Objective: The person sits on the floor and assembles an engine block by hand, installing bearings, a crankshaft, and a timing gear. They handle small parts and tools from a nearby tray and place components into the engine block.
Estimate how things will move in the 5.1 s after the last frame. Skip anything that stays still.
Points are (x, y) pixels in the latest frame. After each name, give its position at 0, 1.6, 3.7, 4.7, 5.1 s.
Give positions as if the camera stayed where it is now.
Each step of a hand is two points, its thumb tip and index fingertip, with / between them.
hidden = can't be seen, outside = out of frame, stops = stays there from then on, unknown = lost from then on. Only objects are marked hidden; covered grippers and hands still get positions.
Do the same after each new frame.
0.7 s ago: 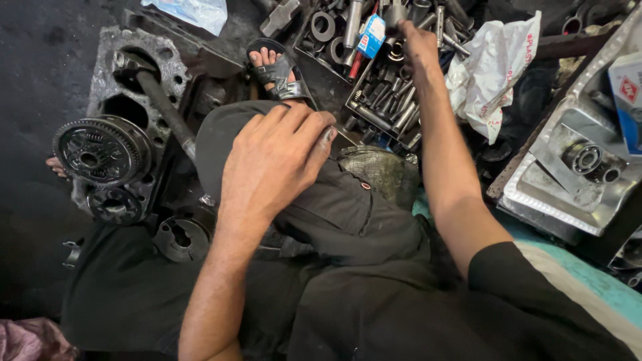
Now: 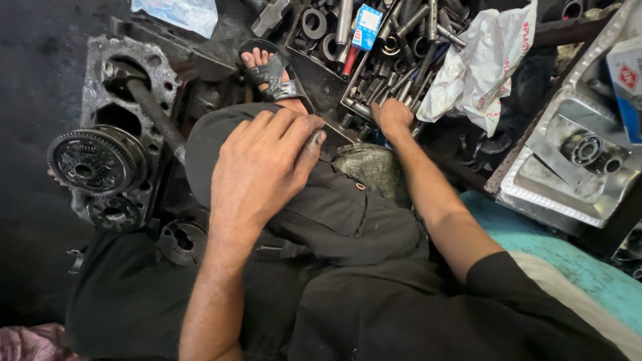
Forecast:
left hand: (320, 140)/(317, 125) (319, 140)/(314, 126) (304, 103)/(286, 94) (305, 140)/(291, 128) (309, 136)/(303, 121)
right hand: (368, 102)/(387, 108) (364, 5)/outside (354, 43)/(371, 51) (366, 112)/(367, 110) (358, 99)/(359, 101)

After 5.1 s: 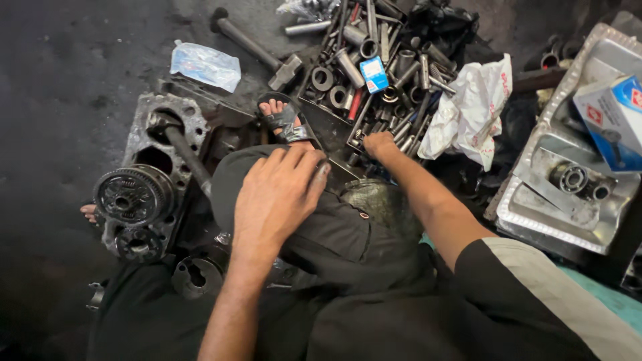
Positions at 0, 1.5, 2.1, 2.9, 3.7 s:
left hand: (325, 172)/(319, 160) (321, 173)/(313, 157) (330, 156)/(326, 143) (27, 236)/(16, 217) (161, 233)/(132, 235)
right hand: (365, 142)/(366, 144) (347, 157)/(336, 152) (332, 129)/(326, 126) (282, 10)/(261, 63) (264, 267)/(275, 247)

